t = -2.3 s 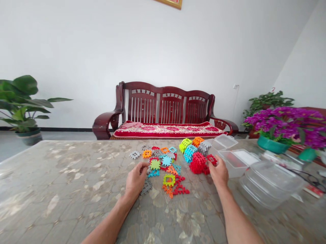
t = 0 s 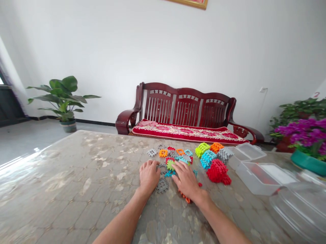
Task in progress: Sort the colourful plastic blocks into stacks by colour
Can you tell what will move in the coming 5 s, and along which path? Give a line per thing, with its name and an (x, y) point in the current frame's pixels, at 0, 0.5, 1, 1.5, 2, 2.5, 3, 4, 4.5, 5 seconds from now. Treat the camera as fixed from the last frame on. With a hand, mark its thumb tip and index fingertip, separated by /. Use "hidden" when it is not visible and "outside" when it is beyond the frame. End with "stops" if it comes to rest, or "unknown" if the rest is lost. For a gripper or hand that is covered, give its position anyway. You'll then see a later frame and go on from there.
red square frame block: hidden (171, 162) (171, 161) (170, 160) (189, 164) (189, 167) (189, 165) (231, 172) (228, 177) (227, 179)
solid green square block: (171, 165) (166, 175) stops
right hand: (174, 174)/(170, 165) (176, 169)/(171, 163) (172, 164)/(169, 157) (173, 157)/(171, 160) (192, 163)/(189, 162) (189, 171)/(189, 172) (190, 170)/(190, 166) (227, 171)/(230, 168) (230, 173)/(228, 170) (230, 174)/(229, 171)

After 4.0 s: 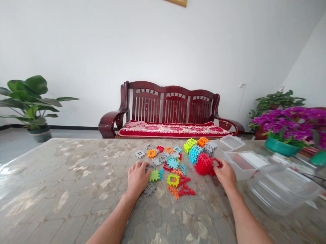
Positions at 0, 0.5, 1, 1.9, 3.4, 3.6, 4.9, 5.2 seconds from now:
red square frame block: (216, 163) (214, 169) (213, 170) hidden hidden hidden hidden hidden
grey square block: (140, 155) (140, 155) (140, 155) (140, 155) (149, 147) (150, 148) (147, 160) (147, 160)
left hand: (148, 169)/(149, 166) (148, 169)/(149, 166) (148, 169)/(149, 166) (148, 169)/(149, 166) (151, 147)/(149, 146) (152, 150)/(149, 147) (140, 170)/(140, 163) (140, 168)/(141, 162)
right hand: (213, 163)/(215, 160) (215, 164)/(214, 162) (216, 165)/(214, 163) (182, 170)/(176, 167) (182, 165)/(179, 166) (182, 165)/(179, 167) (183, 167)/(179, 165) (170, 163)/(167, 158)

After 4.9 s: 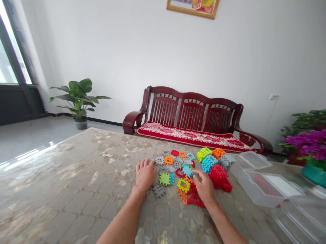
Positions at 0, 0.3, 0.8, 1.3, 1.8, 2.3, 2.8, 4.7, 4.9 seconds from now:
orange square block: (169, 160) (169, 160) (169, 159) (209, 143) (221, 148) (220, 150) stops
right hand: (194, 175)/(191, 172) (182, 168)/(179, 161) (170, 163)/(169, 156) (206, 146)/(209, 141) (220, 149)/(225, 146) (210, 145)/(209, 143) (185, 158)/(183, 154) (177, 155)/(180, 151) (178, 155)/(178, 149)

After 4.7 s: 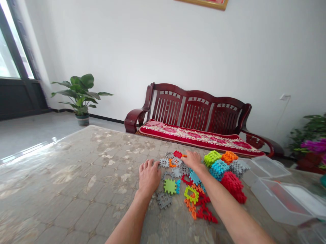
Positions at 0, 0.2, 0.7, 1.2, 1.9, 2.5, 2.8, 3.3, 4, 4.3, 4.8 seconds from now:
orange square frame block: (184, 157) (183, 156) (183, 157) (208, 140) (231, 151) (232, 155) stops
solid green square block: (170, 186) (170, 186) (170, 186) (170, 186) (170, 186) (170, 186) (170, 186) (170, 186) (177, 171) (212, 150) (212, 154)
right hand: (183, 157)/(185, 153) (183, 158)/(183, 151) (184, 158)/(184, 152) (207, 143)/(209, 136) (231, 152)/(233, 148) (208, 152)/(204, 148) (185, 170)/(180, 165) (169, 195)/(166, 178) (178, 177)/(176, 163) (209, 153)/(211, 145) (214, 152)/(216, 147)

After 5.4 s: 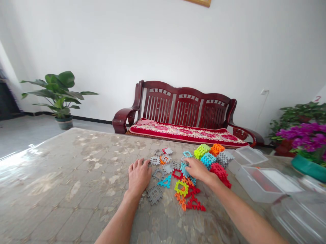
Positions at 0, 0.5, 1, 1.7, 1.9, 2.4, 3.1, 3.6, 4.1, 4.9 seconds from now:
lime green square frame block: hidden (188, 165) (187, 166) (186, 166) (188, 165) (185, 172) (186, 170) (187, 169) (200, 142) (204, 147)
right hand: (188, 167)/(182, 161) (195, 169)/(187, 166) (191, 169)/(187, 168) (191, 169)/(189, 170) (192, 167)/(190, 169) (187, 167)/(186, 166) (185, 176)/(182, 167) (187, 173)/(183, 166) (200, 145)/(199, 140) (204, 147)/(205, 143)

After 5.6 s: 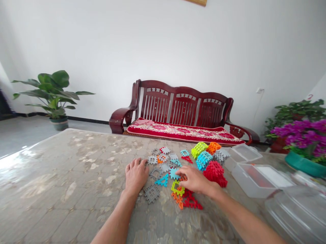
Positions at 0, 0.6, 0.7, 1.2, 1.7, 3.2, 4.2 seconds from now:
lime green square frame block: (178, 188) (178, 192) (177, 188) (183, 173) (181, 172) hidden (200, 147)
right hand: (181, 183)/(175, 176) (185, 200)/(172, 189) (182, 195)/(172, 188) (183, 172)/(180, 164) (181, 181)/(178, 166) unknown

